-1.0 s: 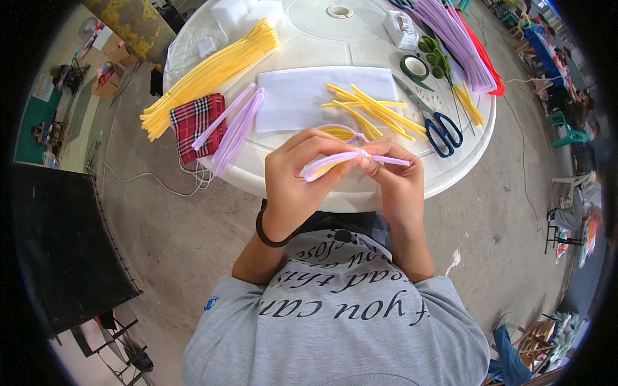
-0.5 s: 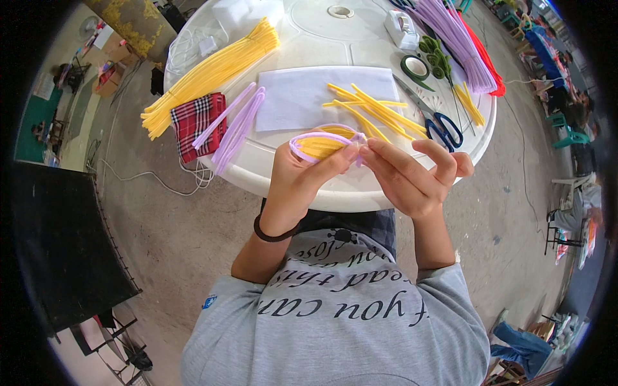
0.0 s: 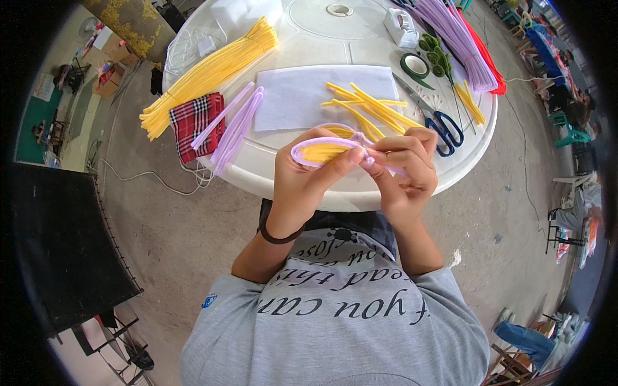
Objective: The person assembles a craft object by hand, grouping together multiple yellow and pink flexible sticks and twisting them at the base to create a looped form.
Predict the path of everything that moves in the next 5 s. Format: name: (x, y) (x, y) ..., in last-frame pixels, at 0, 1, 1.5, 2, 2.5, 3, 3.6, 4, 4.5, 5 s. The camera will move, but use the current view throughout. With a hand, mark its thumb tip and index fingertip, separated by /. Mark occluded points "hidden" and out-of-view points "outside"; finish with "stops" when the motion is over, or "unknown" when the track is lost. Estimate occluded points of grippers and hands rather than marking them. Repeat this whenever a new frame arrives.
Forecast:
yellow and lilac pipe-cleaner petal: (323, 152) (321, 157) (327, 171) (317, 162) (318, 178) (318, 162) (339, 178) (317, 185) (306, 186) (313, 188)
left hand: (355, 153)/(354, 143) (352, 155)/(347, 145) (353, 173)/(348, 164) (351, 170)/(345, 159) (345, 189)/(341, 178) (346, 167)/(342, 159) (335, 167)/(339, 165) (337, 190)/(334, 182) (332, 188)/(324, 190) (338, 188)/(337, 193)
right hand: (364, 164)/(369, 156) (368, 164)/(374, 153) (367, 169)/(366, 170) (374, 170)/(367, 175) (362, 185)/(352, 197) (368, 173)/(370, 158) (373, 191)/(368, 192) (358, 188)/(353, 195) (339, 190)/(342, 190) (348, 193)/(343, 197)

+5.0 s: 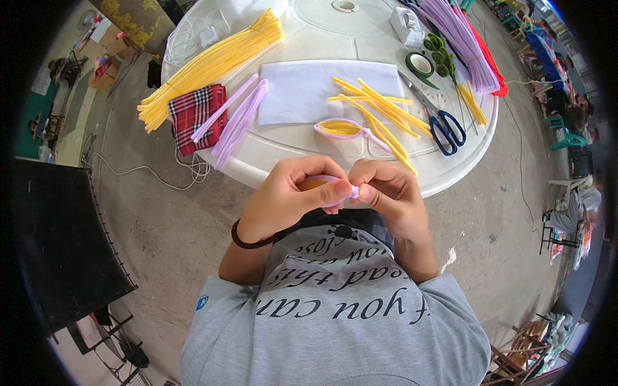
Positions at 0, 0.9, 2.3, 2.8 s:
yellow and lilac pipe-cleaner petal: (321, 183) (325, 167) (326, 154) (310, 149)
left hand: (348, 184)/(344, 189) (355, 170)/(346, 165) (328, 165)/(324, 145) (295, 159)/(307, 151)
right hand: (356, 190)/(351, 194) (362, 175)/(363, 175) (371, 161)/(370, 150) (373, 146)/(375, 141)

